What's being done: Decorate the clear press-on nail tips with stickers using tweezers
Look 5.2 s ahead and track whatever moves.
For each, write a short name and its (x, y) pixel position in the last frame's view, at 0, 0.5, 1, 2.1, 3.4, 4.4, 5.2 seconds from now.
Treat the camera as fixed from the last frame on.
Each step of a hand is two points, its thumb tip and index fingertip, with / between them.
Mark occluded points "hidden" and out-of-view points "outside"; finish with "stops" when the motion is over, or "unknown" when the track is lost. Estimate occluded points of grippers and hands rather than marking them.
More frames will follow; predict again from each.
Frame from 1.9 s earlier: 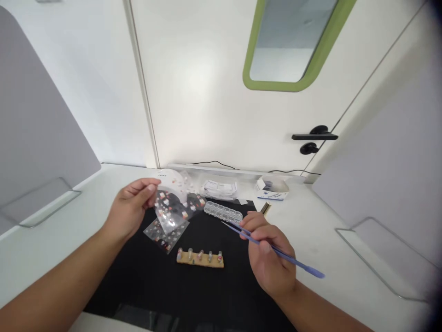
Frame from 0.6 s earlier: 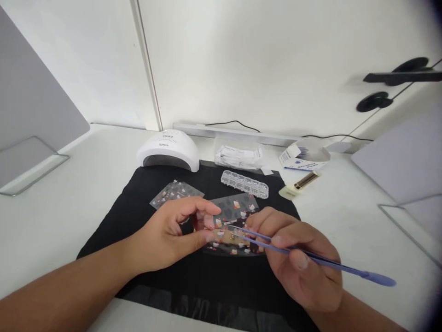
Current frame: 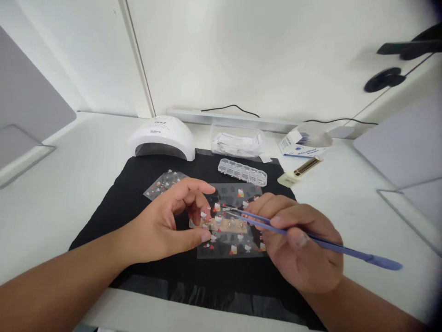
blue tweezers: (312, 240) (312, 234) (313, 233) (311, 236) (324, 236) (325, 236) (321, 241)
clear cartoon cat sticker sheet: (230, 220) (232, 211) (237, 206) (228, 200) (232, 198) (229, 193) (230, 193)
left hand: (210, 235)/(214, 194) (206, 227)/(214, 199) (209, 232)/(214, 215) (203, 218)/(210, 206) (200, 207)/(202, 188) (204, 217)/(206, 193) (207, 217)/(210, 196)
right hand: (292, 228)/(273, 227) (292, 221)/(274, 220) (295, 216)/(277, 218) (294, 225)/(276, 222) (293, 225)/(277, 222) (293, 227)/(278, 222) (292, 234)/(275, 230)

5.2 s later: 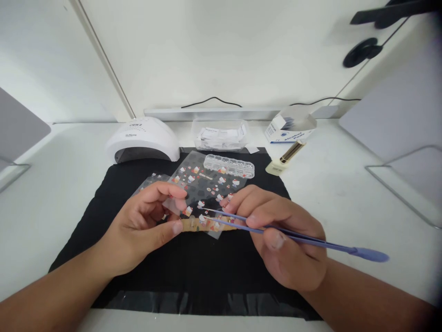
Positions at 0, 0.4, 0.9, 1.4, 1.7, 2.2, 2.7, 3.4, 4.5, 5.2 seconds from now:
blue tweezers: (294, 236) (302, 240) (299, 232) (297, 246) (297, 241) (298, 242) (301, 245) (297, 247) (294, 251) (298, 253)
clear cartoon cat sticker sheet: (204, 194) (201, 195) (196, 194) (206, 195) (207, 199) (206, 199) (205, 211) (212, 214) (210, 230) (211, 228)
left hand: (185, 222)/(186, 199) (180, 221)/(182, 207) (177, 217)/(177, 206) (184, 224)/(186, 210) (185, 228)/(185, 199) (182, 217)/(182, 195) (184, 218)/(183, 196) (189, 228)/(193, 207) (189, 237)/(195, 221) (185, 227)/(185, 222)
right hand: (266, 231)/(246, 230) (279, 236)/(256, 231) (282, 223)/(259, 222) (267, 241)/(245, 240) (271, 236)/(249, 232) (268, 237)/(246, 233) (269, 244)/(245, 240) (268, 243)/(245, 239) (264, 251)/(243, 250) (262, 251)/(240, 251)

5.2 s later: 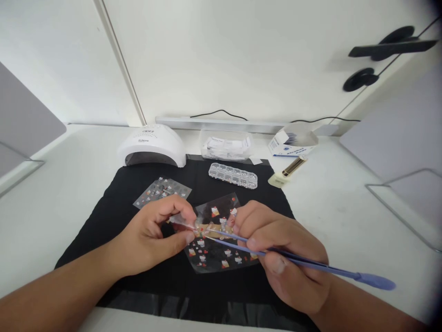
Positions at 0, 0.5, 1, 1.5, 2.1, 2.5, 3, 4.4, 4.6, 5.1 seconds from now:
blue tweezers: (300, 261) (290, 260) (285, 258) (287, 254) (291, 229) (294, 235) (291, 240) (280, 254) (275, 247) (275, 237)
clear cartoon cat sticker sheet: (218, 233) (212, 240) (210, 246) (201, 222) (187, 201) (183, 198) (172, 185) (178, 190) stops
left hand: (192, 232)/(193, 226) (194, 235)/(196, 219) (195, 238)/(199, 215) (185, 217)/(184, 204) (168, 191)/(161, 176) (156, 184)/(151, 171) (149, 168)/(141, 161) (157, 175)/(151, 163) stops
right hand: (266, 257)/(247, 256) (260, 261)/(239, 261) (260, 265)/(239, 268) (263, 255)/(243, 255) (287, 223)/(270, 224) (284, 228)/(264, 228) (249, 239)/(239, 243) (238, 240)/(230, 252) (237, 238)/(231, 250) (242, 229)/(231, 236)

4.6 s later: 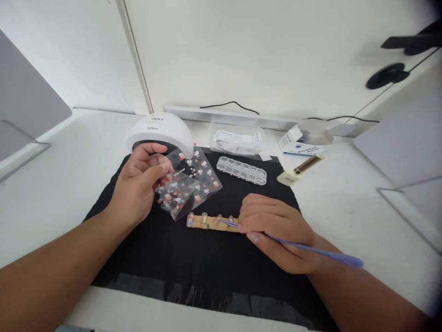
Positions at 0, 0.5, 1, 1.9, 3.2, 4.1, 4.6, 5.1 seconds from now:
blue tweezers: (291, 243) (292, 233) (283, 210) (300, 239) (292, 205) (309, 195) (310, 193) (313, 191)
clear cartoon cat sticker sheet: (186, 182) (186, 180) (179, 180) (170, 186) stops
small nail sticker: hidden (218, 213) (220, 204) (212, 205) (208, 200) hidden hidden hidden
left hand: (170, 165)/(164, 151) (167, 163)/(162, 150) (165, 160)/(158, 149) (206, 204)/(210, 210) (202, 199)/(206, 202) (234, 126)/(233, 117) (225, 127)/(223, 121) (231, 121)/(228, 119)
right hand: (250, 232)/(244, 243) (255, 223)/(244, 229) (264, 202)/(254, 206) (268, 232)/(254, 227) (264, 193)/(259, 194) (278, 175)/(277, 171) (282, 173)/(280, 171) (284, 174)/(279, 173)

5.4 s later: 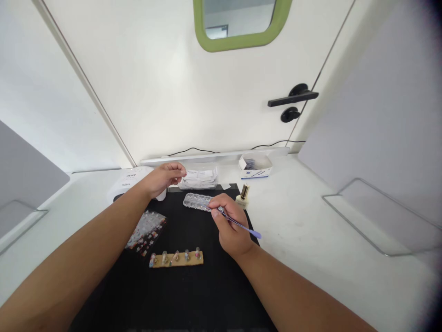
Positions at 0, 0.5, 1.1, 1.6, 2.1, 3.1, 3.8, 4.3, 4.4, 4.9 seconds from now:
blue tweezers: (235, 221) (217, 230) (212, 233) (213, 232) (220, 222) (210, 245) stops
small nail sticker: hidden (172, 230) (172, 234) (172, 233) (181, 216) (171, 254) stops
left hand: (188, 170)/(190, 170) (163, 236)/(169, 234) (166, 240)/(172, 236) (169, 239)/(176, 234) (162, 231)/(171, 224) (169, 269)/(181, 252) (175, 262)/(180, 253) (176, 261)/(178, 254) stops
right hand: (215, 209)/(209, 210) (206, 225)/(199, 229) (202, 226)/(197, 232) (204, 223)/(197, 229) (209, 215)/(205, 221) (196, 241)/(190, 246) (197, 239)/(190, 245) (195, 241)/(189, 248) stops

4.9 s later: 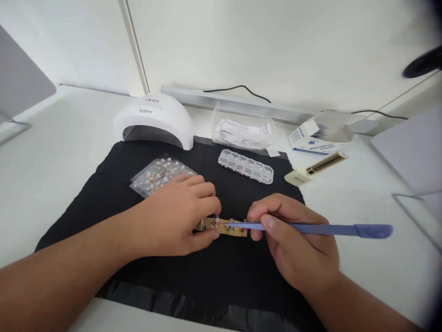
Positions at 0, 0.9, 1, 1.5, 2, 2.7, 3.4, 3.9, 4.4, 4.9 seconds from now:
blue tweezers: (305, 229) (308, 231) (307, 231) (308, 231) (308, 232) (311, 208) (313, 201) stops
left hand: (215, 227)/(213, 221) (214, 228)/(216, 222) (214, 227)/(215, 226) (212, 226)/(215, 231) (211, 223)/(213, 232) (209, 223)/(214, 234) (216, 217)/(222, 229) (216, 220)/(221, 232) stops
right hand: (258, 214)/(251, 221) (257, 214)/(251, 224) (256, 213)/(250, 223) (256, 214)/(249, 224) (256, 214)/(249, 224) (275, 200)/(270, 204) (283, 188)/(280, 190) (282, 185)/(277, 188) (284, 186)/(280, 188) (284, 188)/(280, 188)

